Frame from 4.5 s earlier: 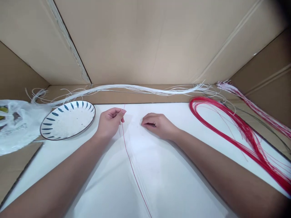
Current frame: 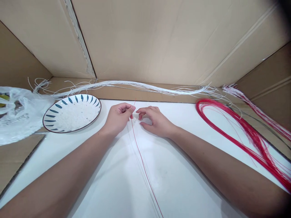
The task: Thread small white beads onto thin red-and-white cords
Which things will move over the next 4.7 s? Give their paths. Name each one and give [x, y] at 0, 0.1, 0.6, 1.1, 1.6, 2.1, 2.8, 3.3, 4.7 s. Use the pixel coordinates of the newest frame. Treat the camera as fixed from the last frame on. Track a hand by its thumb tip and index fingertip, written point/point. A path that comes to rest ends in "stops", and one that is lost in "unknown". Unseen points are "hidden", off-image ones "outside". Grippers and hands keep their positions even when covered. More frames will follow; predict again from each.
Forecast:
right hand: [143, 122]/[137, 114] [143, 122]/[137, 114] [142, 121]/[137, 116] [150, 123]/[142, 114] [140, 124]/[136, 117] [140, 123]/[135, 118] [142, 121]/[136, 116] [142, 121]/[136, 116] [138, 121]/[135, 118]

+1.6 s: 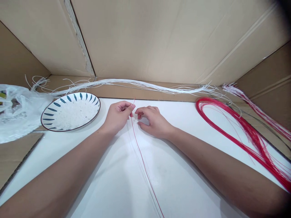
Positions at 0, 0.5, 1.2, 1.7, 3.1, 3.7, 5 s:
right hand: [140, 122]/[136, 116] [140, 121]/[135, 117] [142, 120]/[136, 115] [142, 120]/[135, 114] [138, 120]/[135, 117] [143, 120]/[137, 116] [140, 127]/[137, 130]

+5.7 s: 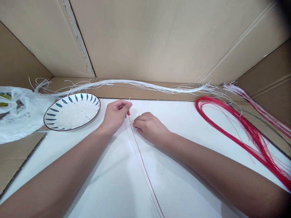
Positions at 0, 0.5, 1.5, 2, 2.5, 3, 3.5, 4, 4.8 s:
thin red-and-white cord strands: [140, 153] [141, 153] [141, 153] [139, 153] [137, 154] [135, 154] [142, 158] [139, 161] [134, 152]
right hand: [140, 125]/[135, 130] [143, 120]/[138, 121] [141, 122]/[138, 126] [88, 105]/[89, 115] [106, 91]/[100, 93] [159, 115]/[155, 113] [155, 118]/[153, 119] [154, 118]/[154, 119] [150, 123]/[151, 121]

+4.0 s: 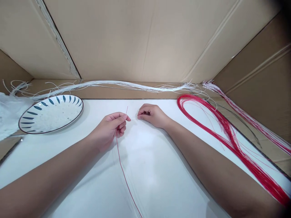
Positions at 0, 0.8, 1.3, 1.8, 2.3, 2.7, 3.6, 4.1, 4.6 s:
thin red-and-white cord strands: [119, 157] [113, 149] [111, 152] stops
right hand: [138, 117]/[138, 118] [129, 121]/[129, 119] [127, 123]/[128, 121] [131, 116]/[132, 115] [130, 118]/[131, 117] [130, 119]/[132, 117] [130, 120]/[132, 117] [129, 120]/[131, 117] [129, 118]/[131, 121]

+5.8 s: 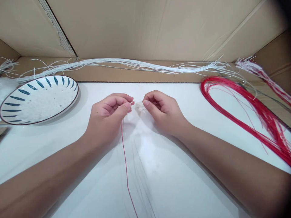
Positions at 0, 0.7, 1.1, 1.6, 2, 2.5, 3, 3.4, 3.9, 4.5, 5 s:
left hand: [131, 105]/[133, 111] [123, 95]/[123, 100] [123, 94]/[123, 100] [137, 111]/[138, 119] [137, 113]/[138, 121] [138, 113]/[139, 121] [137, 112]/[138, 121] [138, 113]/[138, 121] [137, 113]/[137, 121] [139, 114]/[139, 122] [139, 115]/[139, 123]
right hand: [143, 105]/[144, 107] [153, 111]/[149, 110] [151, 111]/[149, 113] [141, 109]/[141, 107] [142, 109]/[142, 108] [141, 109]/[140, 108] [141, 109]/[140, 109] [141, 109]/[139, 109] [140, 110]/[139, 109] [139, 112]/[141, 109] [138, 112]/[142, 109]

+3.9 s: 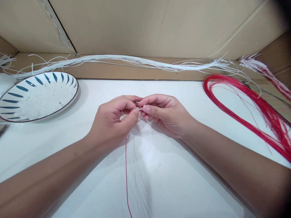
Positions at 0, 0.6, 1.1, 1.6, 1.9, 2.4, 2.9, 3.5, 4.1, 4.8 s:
thin red-and-white cord strands: [126, 151] [126, 152] [125, 152] [125, 152] [125, 152] [128, 152] [136, 153] [137, 154] [138, 154] [134, 153]
left hand: [139, 110]/[139, 118] [141, 112]/[141, 119] [140, 112]/[140, 121] [140, 112]/[141, 121] [139, 112]/[141, 120] [141, 113]/[144, 120] [140, 113]/[141, 122] [141, 109]/[139, 119] [142, 110]/[141, 116] [135, 106]/[135, 114]
right hand: [142, 107]/[141, 106] [141, 109]/[143, 105] [141, 109]/[144, 106] [141, 108]/[144, 105] [141, 110]/[145, 106] [141, 112]/[144, 105] [143, 107]/[147, 102] [141, 109]/[144, 110] [144, 100]/[145, 105] [152, 110]/[148, 108]

